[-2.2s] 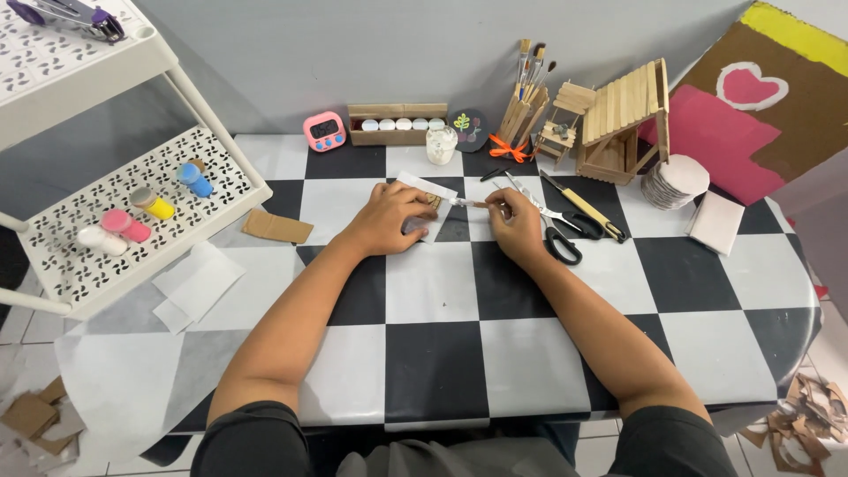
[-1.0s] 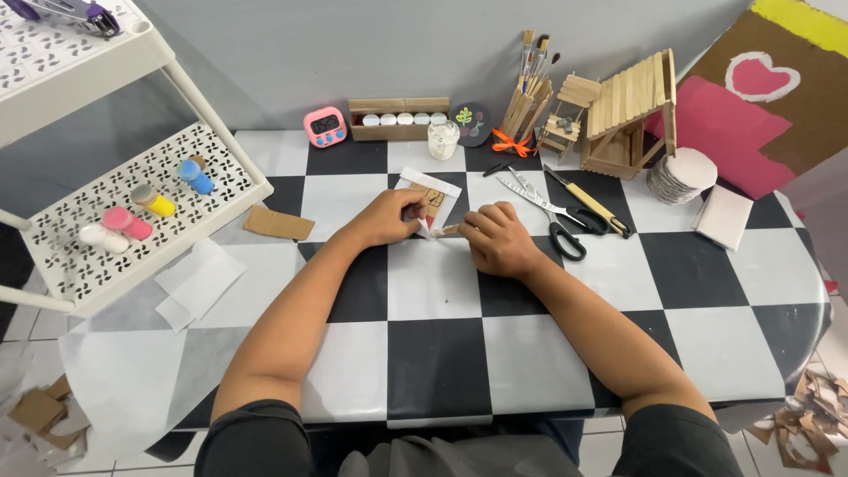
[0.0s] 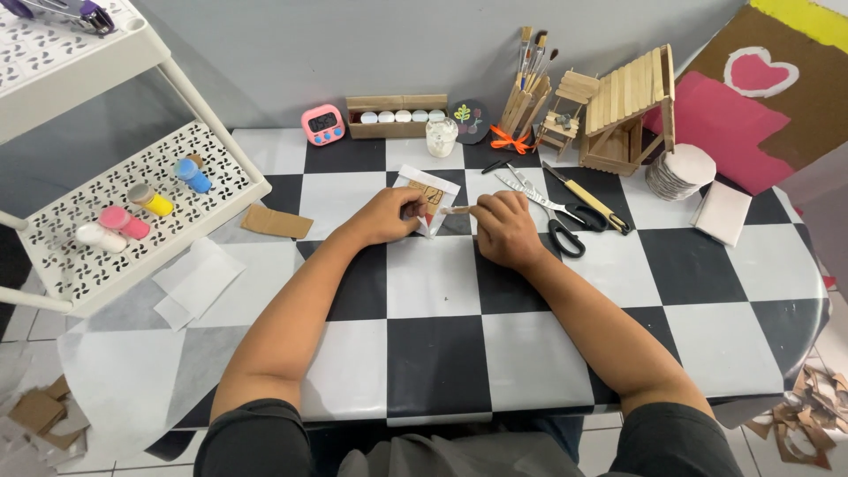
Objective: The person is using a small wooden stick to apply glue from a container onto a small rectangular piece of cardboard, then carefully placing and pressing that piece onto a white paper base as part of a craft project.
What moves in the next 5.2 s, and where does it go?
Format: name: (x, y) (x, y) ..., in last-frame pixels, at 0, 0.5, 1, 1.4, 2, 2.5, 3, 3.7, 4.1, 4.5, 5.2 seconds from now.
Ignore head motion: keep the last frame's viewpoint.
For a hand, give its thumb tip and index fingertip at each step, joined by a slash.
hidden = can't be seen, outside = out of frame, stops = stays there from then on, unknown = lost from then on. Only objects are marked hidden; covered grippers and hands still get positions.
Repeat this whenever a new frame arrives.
cardboard rectangle wrapped in white paper: (423, 200) (425, 198) (424, 200) (429, 219) (424, 226) (423, 226) (425, 226) (426, 228) (423, 230) (417, 229) (406, 227)
small wooden glue stick: (464, 211) (483, 192) (490, 181) (488, 184) (484, 188) (465, 203) (468, 204) (490, 190) stops
left hand: (418, 224)/(423, 218) (432, 229)/(432, 208) (434, 232)/(434, 214) (444, 206)/(450, 195) (444, 201)/(443, 198) (439, 197)/(439, 196) (437, 197)/(439, 195) (434, 201)/(441, 206) (436, 201)/(444, 195) (431, 209)/(439, 198) (420, 193)/(422, 188)
right hand: (485, 214)/(470, 215) (499, 197)/(492, 194) (507, 189)/(502, 186) (505, 190)/(499, 188) (502, 192)/(496, 190) (483, 202)/(476, 205) (488, 202)/(481, 204) (504, 191)/(499, 189) stops

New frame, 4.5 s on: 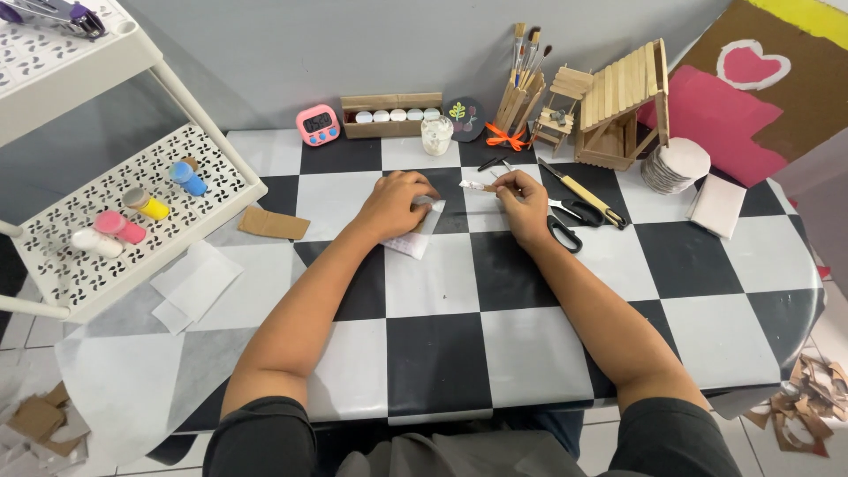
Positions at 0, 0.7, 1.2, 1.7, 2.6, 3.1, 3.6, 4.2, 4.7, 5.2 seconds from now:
small wooden glue stick: (486, 187) (486, 185) (487, 184) (488, 184) (494, 180) (493, 180) (476, 185) (476, 186) (453, 200) (451, 202)
left hand: (428, 207)/(436, 197) (417, 191)/(419, 187) (405, 169)/(407, 167) (410, 177)/(408, 166) (398, 190)/(400, 160) (418, 209)/(416, 191) (432, 209)/(427, 201) (431, 205)/(426, 203) (423, 195)/(424, 196) (423, 196)/(424, 197)
right hand: (500, 188)/(494, 185) (501, 187)/(495, 184) (501, 187)/(495, 184) (503, 187)/(496, 183) (508, 184)/(502, 179) (508, 184)/(501, 179) (495, 190)/(488, 187) (496, 188)/(489, 186) (473, 200)/(466, 201) (468, 206)/(462, 206)

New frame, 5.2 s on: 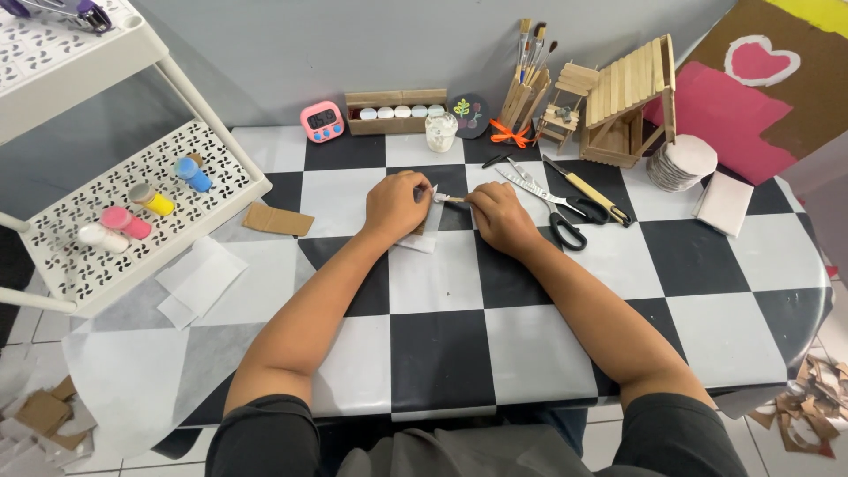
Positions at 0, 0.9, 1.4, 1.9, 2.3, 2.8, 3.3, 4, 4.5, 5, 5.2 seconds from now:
cardboard rectangle wrapped in white paper: (421, 225) (423, 226) (423, 226) (422, 226) (420, 225) (420, 224) (426, 205) (423, 197) stops
small wooden glue stick: (456, 199) (477, 188) (477, 188) (477, 187) (479, 187) (478, 187) (479, 187) (479, 187) (456, 217) (454, 222) (470, 204)
left hand: (428, 192)/(429, 193) (427, 203)/(433, 201) (427, 205)/(431, 204) (423, 202)/(432, 203) (424, 207)/(434, 202) (421, 210)/(435, 200) (430, 200)/(440, 184) (429, 228)/(436, 223) stops
right hand: (473, 202)/(467, 202) (495, 187)/(489, 183) (493, 188)/(488, 183) (494, 187)/(488, 184) (497, 187)/(490, 184) (497, 188)/(490, 184) (498, 187)/(491, 183) (498, 188)/(490, 186) (472, 212)/(469, 217) (473, 214)/(470, 220) (488, 200)/(482, 202)

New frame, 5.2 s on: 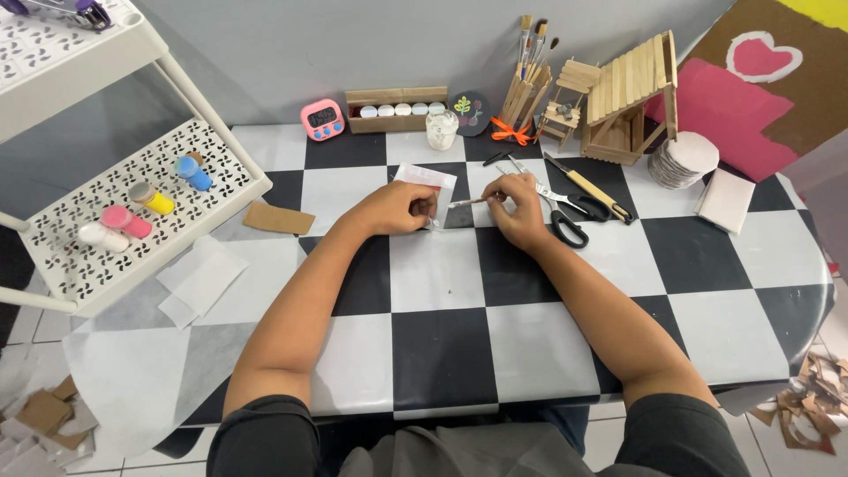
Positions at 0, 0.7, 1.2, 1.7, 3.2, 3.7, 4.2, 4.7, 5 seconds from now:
cardboard rectangle wrapped in white paper: (425, 196) (425, 194) (425, 194) (424, 195) (432, 199) (436, 194) (454, 208) (460, 205) (460, 203)
small wooden glue stick: (472, 201) (478, 194) (478, 193) (485, 181) (490, 169) (495, 166) (502, 172) (508, 169) (509, 169)
left hand: (427, 224)/(432, 218) (431, 220)/(435, 213) (431, 224)/(436, 214) (432, 222)/(436, 212) (421, 203)/(416, 179) (431, 193)/(415, 151) (451, 198)/(446, 176) (441, 191)/(441, 179) (434, 182)/(429, 173)
right hand: (490, 197)/(484, 199) (495, 192)/(490, 192) (495, 191)/(490, 191) (506, 184)/(498, 182) (508, 180)/(500, 168) (512, 178)/(503, 165) (486, 188)/(485, 182) (487, 185)/(491, 186) (486, 184)/(492, 186)

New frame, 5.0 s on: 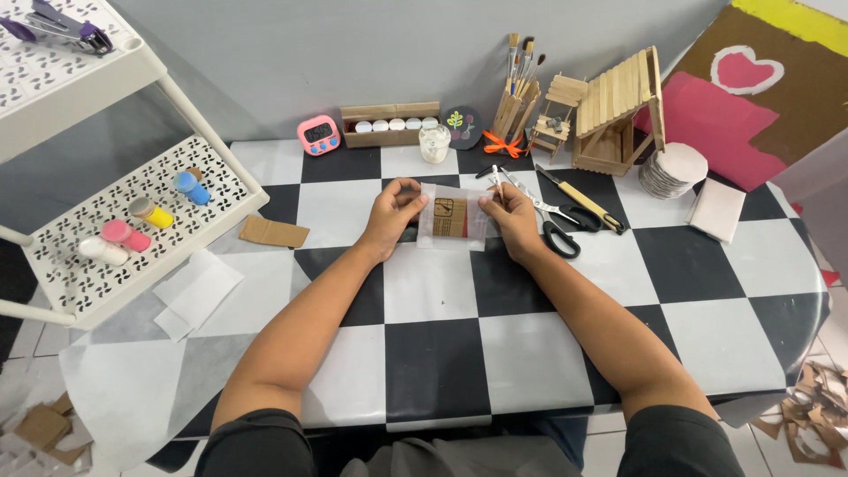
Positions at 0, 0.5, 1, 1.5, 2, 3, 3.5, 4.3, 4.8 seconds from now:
cardboard rectangle wrapped in white paper: (452, 217) (454, 218) (455, 224) (454, 219) (439, 218) (430, 215) stops
small wooden glue stick: (500, 183) (499, 182) (497, 188) (496, 176) (489, 173) (478, 193) (474, 196) stops
left hand: (425, 196)/(421, 188) (432, 203)/(430, 193) (435, 207)/(435, 200) (426, 211)/(431, 195) (415, 210)/(429, 191) (430, 214)/(431, 200) stops
right hand: (477, 198)/(483, 200) (480, 199)/(485, 199) (473, 208)/(479, 201) (480, 202)/(483, 181) (497, 188)/(494, 178) (495, 199)/(489, 193) (490, 200)/(485, 197) (485, 207)/(482, 205) (489, 202)/(484, 198)

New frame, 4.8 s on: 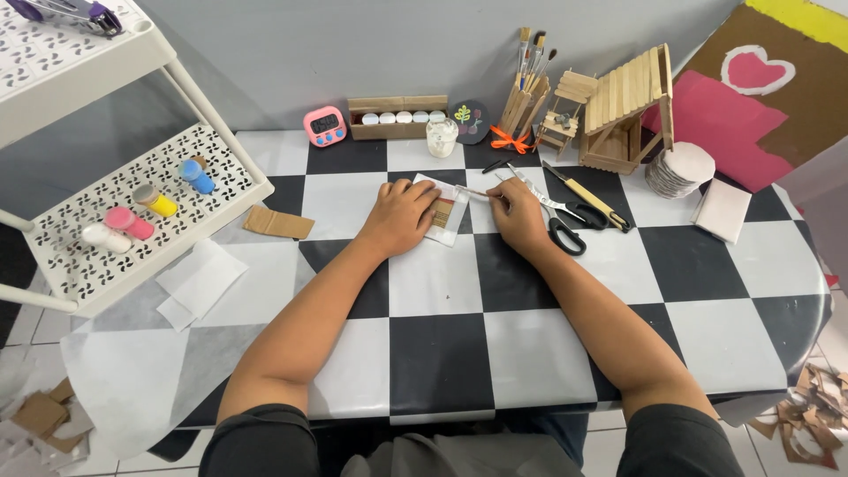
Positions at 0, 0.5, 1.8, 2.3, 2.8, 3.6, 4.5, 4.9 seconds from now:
small wooden glue stick: (478, 195) (472, 199) (470, 198) (467, 196) (466, 202) (463, 194) (460, 206) (471, 195)
right hand: (495, 199)/(491, 194) (490, 205)/(484, 206) (491, 208)/(487, 208) (487, 205)/(483, 206) (485, 209)/(480, 206) (483, 203)/(480, 204) (479, 211)/(476, 215) (486, 202)/(485, 201)

